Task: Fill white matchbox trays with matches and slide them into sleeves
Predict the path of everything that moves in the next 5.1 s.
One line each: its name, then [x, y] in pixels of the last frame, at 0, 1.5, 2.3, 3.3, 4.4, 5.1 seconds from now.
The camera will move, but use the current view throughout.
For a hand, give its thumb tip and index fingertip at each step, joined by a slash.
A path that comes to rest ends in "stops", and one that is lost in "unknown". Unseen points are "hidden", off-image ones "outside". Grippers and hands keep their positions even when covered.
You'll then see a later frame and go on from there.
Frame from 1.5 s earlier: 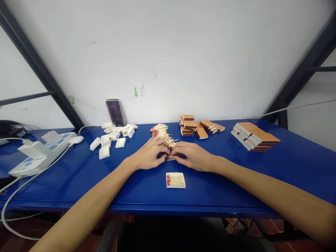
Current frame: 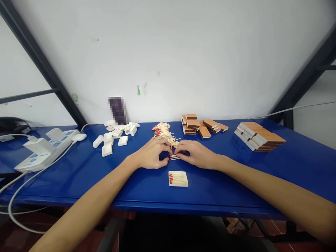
left hand: [168, 160]/[172, 157] [170, 161]/[172, 159] [166, 154]/[168, 155] [167, 156]/[175, 149] [168, 142]/[170, 144] [170, 146]/[171, 146]
right hand: [178, 154]/[175, 157] [179, 156]/[179, 159] [182, 148]/[181, 150] [182, 148]/[181, 150] [177, 155]/[176, 158] [177, 160]/[174, 160]

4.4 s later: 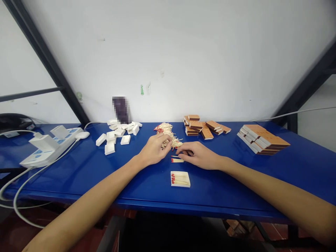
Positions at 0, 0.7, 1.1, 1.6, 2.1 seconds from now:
right hand: [179, 155]/[178, 158] [179, 161]/[175, 160] [180, 162]/[179, 163] [180, 161]/[179, 163] [179, 159]/[177, 160]

